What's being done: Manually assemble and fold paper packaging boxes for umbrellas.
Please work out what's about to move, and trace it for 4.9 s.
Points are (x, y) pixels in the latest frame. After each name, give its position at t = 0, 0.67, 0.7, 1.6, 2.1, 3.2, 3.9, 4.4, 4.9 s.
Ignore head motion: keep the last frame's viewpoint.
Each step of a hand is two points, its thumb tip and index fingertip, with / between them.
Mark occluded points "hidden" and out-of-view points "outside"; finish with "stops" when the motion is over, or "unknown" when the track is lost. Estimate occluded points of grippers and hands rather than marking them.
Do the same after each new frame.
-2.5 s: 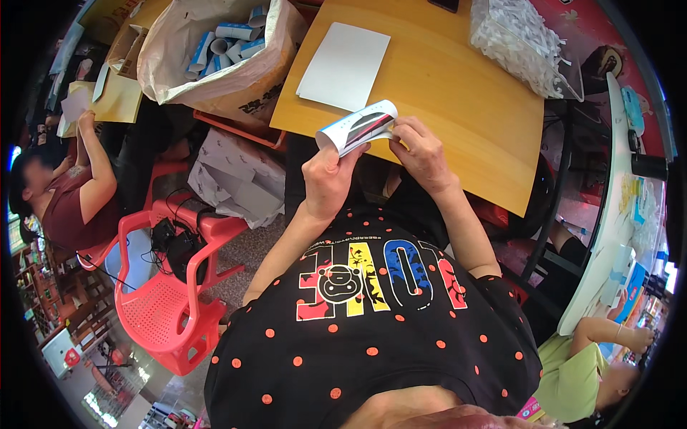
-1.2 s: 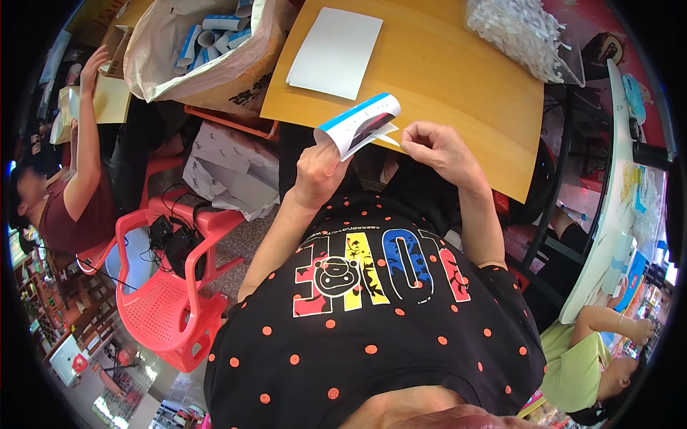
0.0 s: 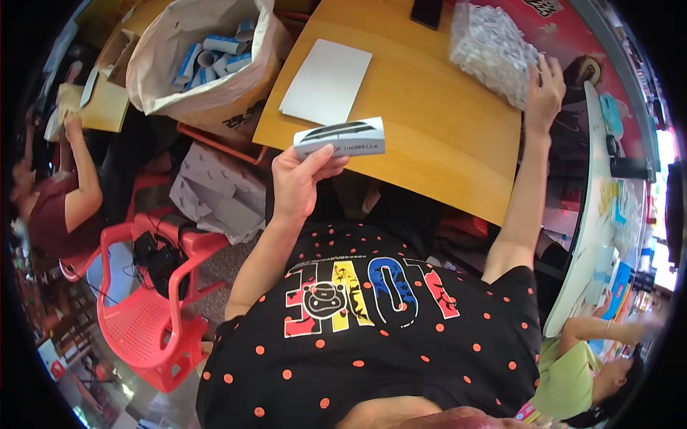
printed umbrella paper sleeve: (339, 138) (347, 137) (346, 137) (349, 146) (356, 146) hidden hidden hidden hidden
printed umbrella paper sleeve: (326, 83) (326, 83) (326, 83) (326, 83) (326, 83) (326, 83) (318, 133) (335, 159) (338, 154)
left hand: (327, 148)/(332, 140) (335, 145)/(340, 140) (335, 145)/(340, 140) (354, 154)/(345, 144) (325, 150)/(336, 152) (304, 196)/(299, 181) (253, 132)/(301, 129) (306, 168)/(319, 152) (304, 168)/(317, 154)
right hand: (531, 65)/(540, 57) (389, 137)/(394, 135) (389, 137)/(393, 135) (368, 150)/(368, 146) (389, 148)/(382, 156) (342, 133)/(344, 104) (369, 155)/(361, 143) (380, 155)/(377, 153) (375, 145)/(371, 143)

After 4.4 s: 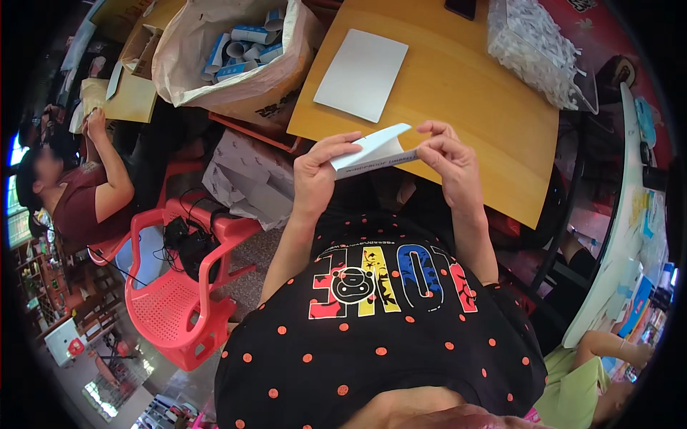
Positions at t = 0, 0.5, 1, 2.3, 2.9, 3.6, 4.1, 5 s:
left hand: (343, 161)/(356, 146) (341, 161)/(354, 148) (359, 169)/(368, 160) (357, 156)/(364, 149) (356, 157)/(366, 150) (353, 155)/(366, 153) (366, 159)/(374, 154) (364, 165)/(372, 156)
right hand: (419, 152)/(416, 150) (414, 140)/(410, 138) (418, 142)/(417, 140) (409, 146)/(406, 142) (409, 146)/(407, 142) (404, 152)/(397, 152) (405, 148)/(399, 150) (411, 160)/(413, 155)

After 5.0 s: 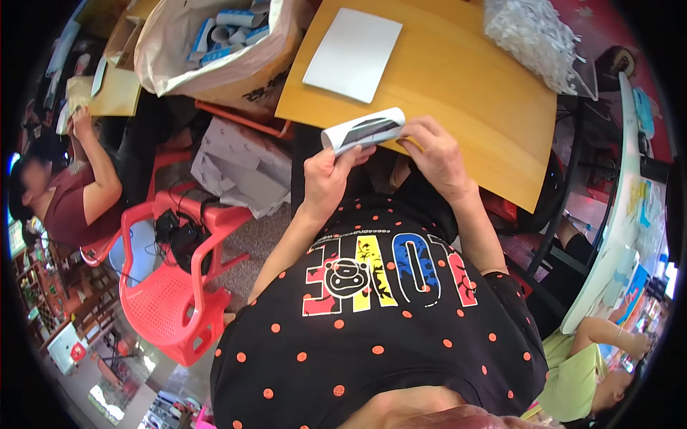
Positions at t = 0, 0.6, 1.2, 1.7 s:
right hand: (406, 141)/(408, 136) (405, 138)/(405, 131) (401, 136)/(403, 133) (416, 122)/(414, 121)

